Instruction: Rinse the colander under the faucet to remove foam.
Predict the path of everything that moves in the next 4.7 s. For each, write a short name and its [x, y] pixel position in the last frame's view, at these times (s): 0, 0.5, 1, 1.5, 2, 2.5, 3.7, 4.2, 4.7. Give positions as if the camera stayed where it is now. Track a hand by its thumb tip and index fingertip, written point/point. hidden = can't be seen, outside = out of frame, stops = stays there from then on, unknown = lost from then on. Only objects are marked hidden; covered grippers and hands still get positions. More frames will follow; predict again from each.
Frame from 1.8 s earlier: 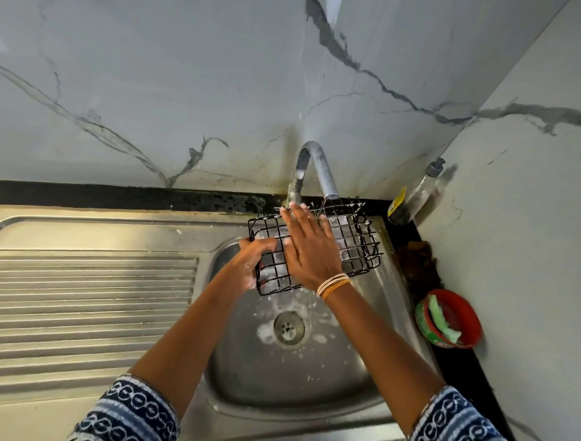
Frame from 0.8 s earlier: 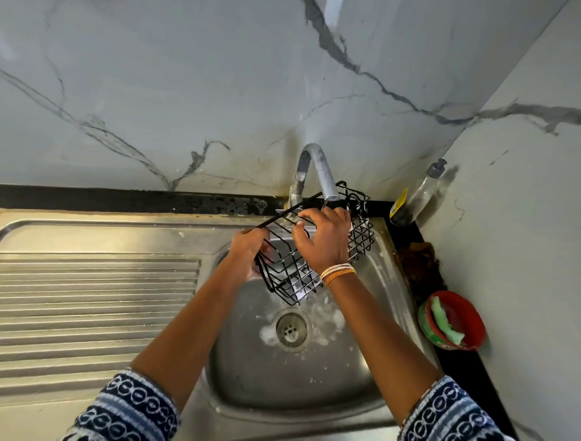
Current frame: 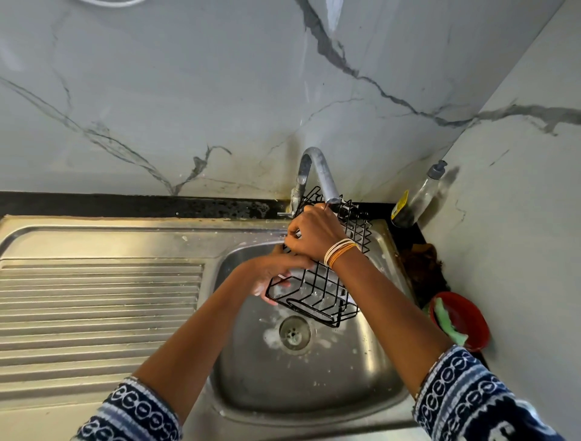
black wire basket colander: [320, 260] [315, 252] [308, 255] [312, 246] [307, 254] [311, 271] [309, 268] [305, 276] [307, 269]
left hand: [321, 270]/[300, 254] [299, 265]/[284, 254] [290, 276]/[272, 257] [296, 274]/[276, 250] [286, 282]/[274, 256] [287, 296]/[273, 262] [315, 252]/[294, 231] [319, 267]/[300, 235] [309, 268]/[296, 230]
right hand: [287, 234]/[290, 237] [282, 226]/[280, 205] [303, 232]/[320, 202] [287, 244]/[303, 210] [299, 230]/[313, 198] [312, 215]/[332, 199] [295, 226]/[298, 202] [310, 227]/[309, 211] [319, 212]/[318, 226]

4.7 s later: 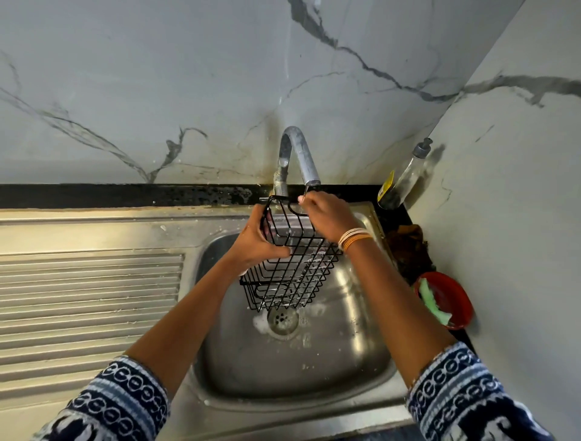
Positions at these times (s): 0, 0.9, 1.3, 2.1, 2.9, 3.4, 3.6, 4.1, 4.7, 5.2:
black wire basket colander: [290, 255] [293, 249] [294, 245] [304, 239] [291, 243] [282, 250] [279, 250] [293, 257] [316, 246] [327, 238]
left hand: [292, 254]/[278, 215] [275, 193]/[270, 220] [283, 190]/[280, 213] [273, 193]/[266, 220] [275, 193]/[267, 205] [258, 197]/[252, 203] [254, 200]/[247, 206] [251, 218]/[252, 225] [280, 232]/[271, 235] [283, 248]/[274, 250]
right hand: [301, 196]/[300, 211] [300, 190]/[305, 209] [306, 195]/[303, 217] [332, 184]/[342, 210] [307, 191]/[312, 213] [307, 213]/[321, 191] [286, 225]/[296, 198] [317, 207]/[315, 222] [282, 197]/[294, 206] [271, 201]/[284, 202]

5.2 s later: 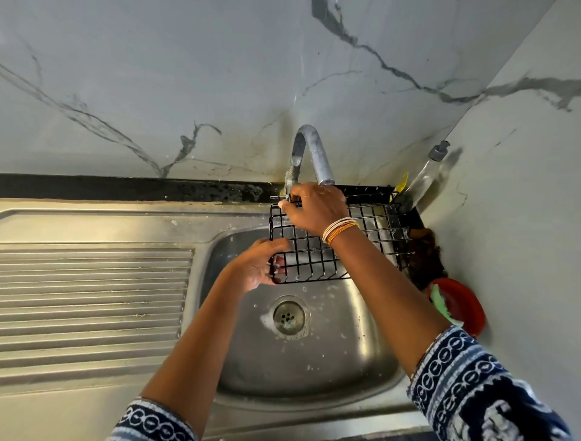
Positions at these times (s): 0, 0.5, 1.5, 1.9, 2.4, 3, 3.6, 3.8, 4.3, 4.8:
black wire basket colander: [338, 239] [311, 234] [306, 238] [301, 238] [303, 243] [299, 253] [305, 248] [307, 246] [308, 247] [291, 246]
left hand: [293, 247]/[283, 250] [282, 249]/[265, 252] [284, 258]/[271, 264] [281, 262]/[262, 265] [282, 263]/[268, 267] [278, 268]/[266, 271] [276, 264]/[258, 260] [273, 262]/[257, 254] [276, 258]/[255, 253] [262, 262]/[246, 266]
right hand: [283, 200]/[295, 201] [311, 200]/[330, 180] [290, 247]/[295, 214] [304, 227]/[318, 198] [283, 248]/[289, 214] [272, 233]/[273, 205] [269, 235]/[282, 201] [308, 211]/[329, 180] [320, 218]/[334, 194] [303, 210]/[325, 186]

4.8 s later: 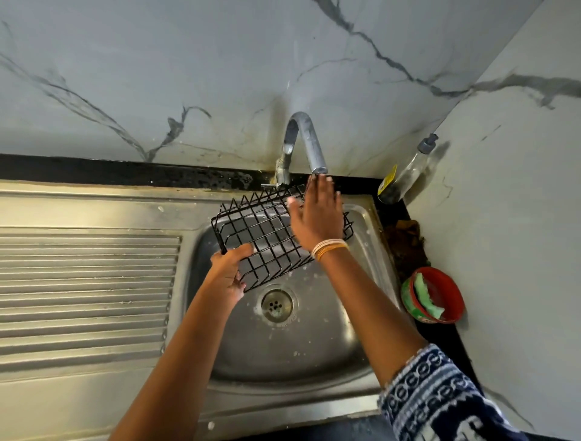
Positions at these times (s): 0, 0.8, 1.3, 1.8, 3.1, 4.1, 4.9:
black wire basket colander: [281, 235] [282, 236] [288, 239] [285, 235] [267, 213] [258, 224] [293, 225]
left hand: [252, 250]/[235, 254] [254, 259]/[240, 257] [261, 255]/[247, 258] [257, 254]/[248, 257] [244, 247]/[229, 249] [231, 258]/[219, 257] [230, 232]/[240, 236]
right hand: [294, 198]/[317, 175] [316, 208]/[327, 183] [300, 234]/[306, 203] [272, 270]/[270, 232] [315, 232]/[310, 204] [297, 167]/[311, 169] [342, 173]/[352, 189]

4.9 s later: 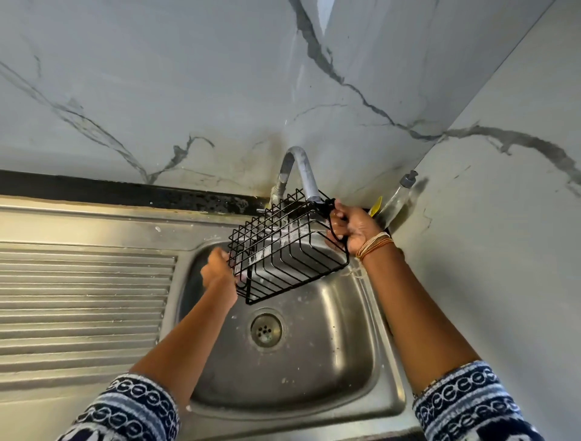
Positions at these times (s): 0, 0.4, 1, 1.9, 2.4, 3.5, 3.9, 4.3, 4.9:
black wire basket colander: [287, 247] [296, 264] [305, 258] [296, 279] [266, 282] [287, 264] stops
left hand: [227, 253]/[235, 257] [294, 223]/[303, 236] [292, 233]/[304, 250] [294, 217]/[293, 233] [260, 226]/[253, 232] [270, 204]/[274, 219] [288, 208]/[277, 218] [287, 200]/[282, 213] [298, 204]/[284, 227]
right hand: [333, 201]/[342, 215] [318, 208]/[324, 224] [315, 201]/[333, 218] [293, 227]/[296, 246] [284, 200]/[283, 209] [314, 215]/[319, 231] [319, 215]/[315, 229] [315, 218]/[307, 237] [301, 203]/[309, 217]

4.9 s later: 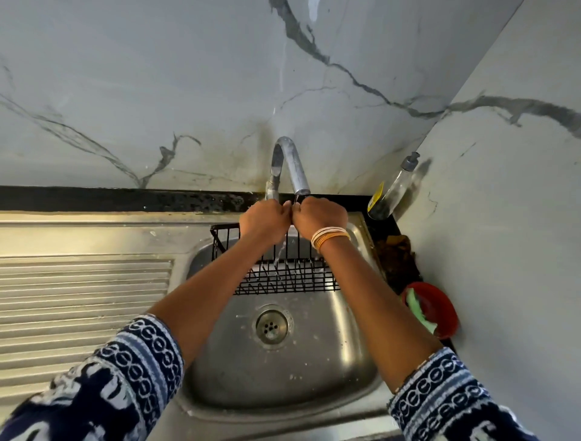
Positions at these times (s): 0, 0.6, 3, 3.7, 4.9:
black wire basket colander: [281, 257] [275, 269] [259, 233] [288, 230] [250, 233]
left hand: [290, 198]/[277, 223] [256, 206]/[261, 221] [212, 247]/[221, 258] [222, 243]/[238, 241] [217, 189]/[210, 200]
right hand: [293, 196]/[303, 210] [279, 190]/[284, 210] [286, 228]/[301, 202] [342, 224]/[346, 225] [302, 235]/[301, 240]

